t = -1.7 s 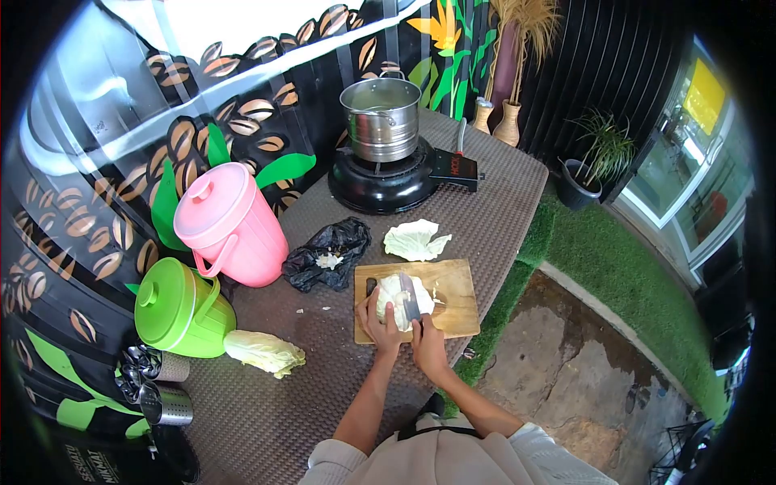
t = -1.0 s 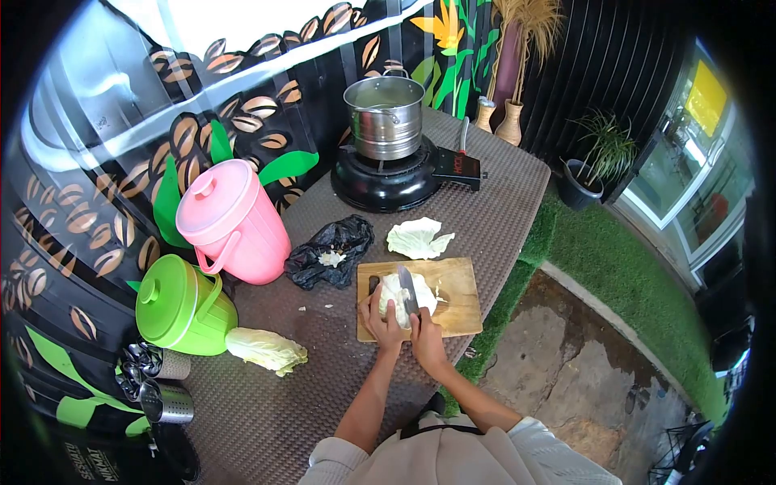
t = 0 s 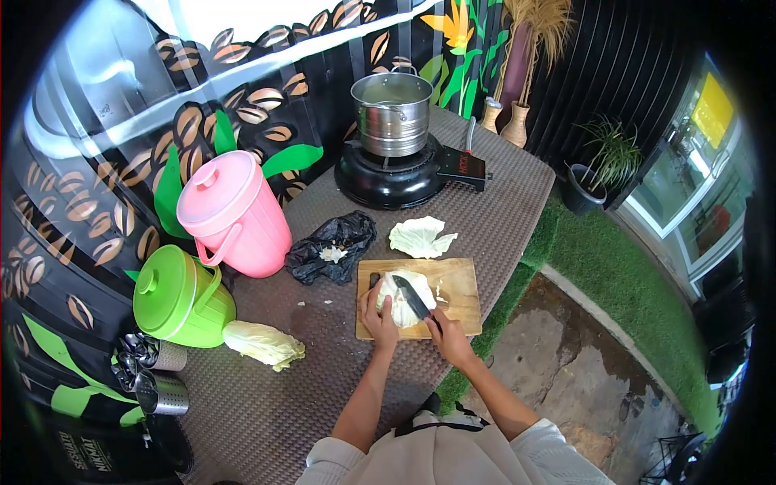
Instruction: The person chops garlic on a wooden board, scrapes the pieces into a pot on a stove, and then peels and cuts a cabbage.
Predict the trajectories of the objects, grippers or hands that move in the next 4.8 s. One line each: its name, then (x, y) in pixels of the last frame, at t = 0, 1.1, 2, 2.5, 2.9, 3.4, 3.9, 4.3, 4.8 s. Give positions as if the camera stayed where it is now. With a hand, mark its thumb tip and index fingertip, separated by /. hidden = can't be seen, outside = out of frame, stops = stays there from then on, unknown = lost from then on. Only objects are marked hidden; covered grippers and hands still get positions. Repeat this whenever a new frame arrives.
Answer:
kitchen knife with black handle: (415, 302) (409, 290) (425, 294) (424, 293) (423, 292) (423, 291) (424, 292) (425, 286) (418, 284)
right hand: (428, 320)/(431, 315) (415, 306)/(420, 306) (430, 314)/(436, 309) (426, 313)/(431, 311) (424, 309)/(426, 313) (427, 311)/(431, 312) (433, 317)/(435, 312) (440, 303)/(443, 298) (438, 297)/(440, 297)

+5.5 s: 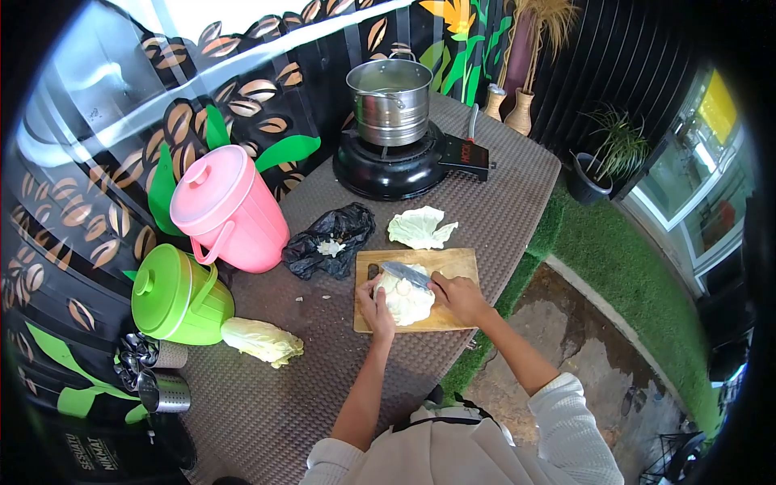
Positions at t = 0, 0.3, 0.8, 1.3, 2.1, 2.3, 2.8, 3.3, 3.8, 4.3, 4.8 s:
kitchen knife with black handle: (410, 275) (409, 276) (398, 279) (403, 279) (390, 284) (377, 255) (334, 242) (430, 274) (430, 297) (424, 299) (419, 295)
left hand: (381, 289)/(377, 279) (377, 289)/(376, 280) (376, 290)/(377, 284) (375, 291)/(379, 282) (375, 293)/(377, 291) (375, 292)/(376, 288) (374, 300)/(373, 294) (373, 296)/(369, 301) (398, 300)/(388, 291) (392, 301)/(383, 292) (389, 301)/(383, 292)
right hand: (431, 287)/(437, 283) (427, 287)/(433, 285) (417, 292)/(423, 288) (407, 298)/(428, 293) (402, 288)/(425, 297) (388, 258)/(409, 268) (337, 234)/(361, 248) (443, 295)/(444, 298) (441, 318)/(447, 309) (429, 323)/(435, 321) (424, 320)/(430, 316)

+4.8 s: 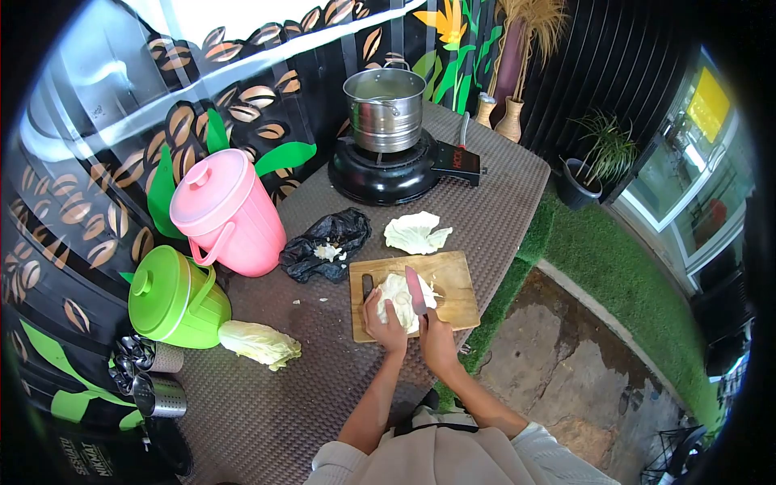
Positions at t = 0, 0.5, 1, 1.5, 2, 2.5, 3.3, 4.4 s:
kitchen knife with black handle: (416, 293) (414, 291) (412, 295) (408, 295) (408, 296) (406, 293) (407, 280) (401, 284)
right hand: (422, 318)/(426, 314) (420, 314)/(424, 308) (416, 315)/(419, 311) (415, 319)/(420, 313) (417, 318)/(421, 314) (414, 310)/(418, 301) (404, 305)/(423, 297) (405, 295)/(422, 300)

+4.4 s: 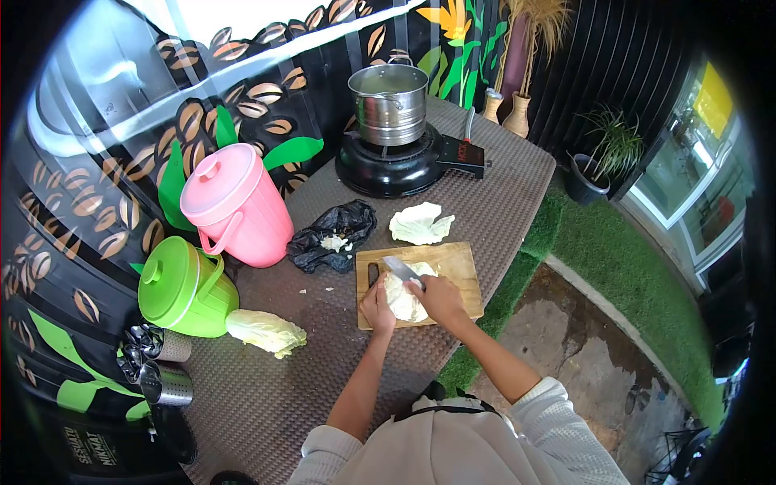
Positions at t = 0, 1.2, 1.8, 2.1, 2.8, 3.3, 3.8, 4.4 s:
kitchen knife with black handle: (404, 272) (336, 204) (432, 252) (435, 282) (439, 272) (426, 262) (405, 275) (433, 268)
round white cabbage head: (409, 292) (411, 306) (414, 305) (414, 306) (414, 304) (391, 294) (337, 288) (329, 288)
left hand: (379, 283)/(385, 274) (377, 305)/(379, 294) (385, 303)/(382, 290) (392, 301)/(384, 289) (416, 333)/(394, 282) (354, 285)/(397, 283) (330, 281)/(323, 280) (324, 289)/(304, 289)
right hand: (408, 283)/(425, 288) (340, 215)/(355, 207) (449, 273)/(447, 280) (462, 293)/(460, 288) (447, 291)/(445, 297) (415, 293)/(427, 282) (405, 298)/(419, 292) (436, 293)/(445, 285)

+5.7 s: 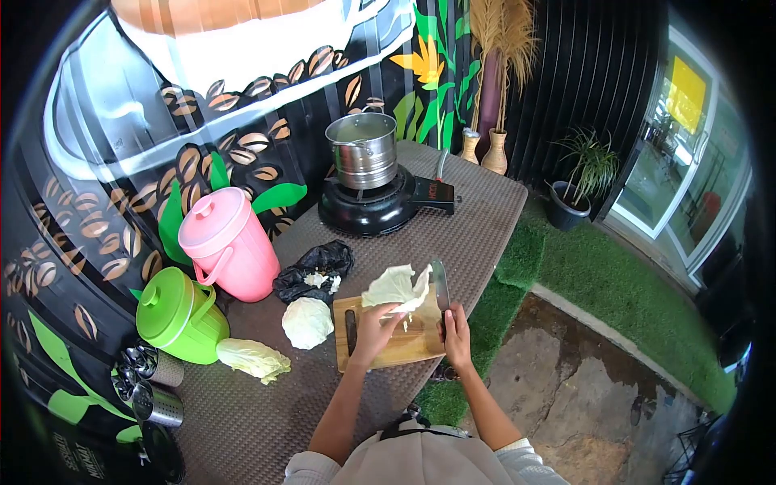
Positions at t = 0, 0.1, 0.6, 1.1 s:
kitchen knife with black handle: (441, 290) (440, 291) (402, 325) (400, 320)
loose cabbage leaf: (396, 290) (394, 295) (390, 310) (392, 310)
left hand: (402, 314)/(400, 307) (400, 322)/(401, 315) (396, 331)/(395, 328) (399, 328)/(396, 322)
right hand: (448, 310)/(443, 312) (446, 316)/(444, 315) (416, 350)/(419, 342) (414, 345)/(417, 338)

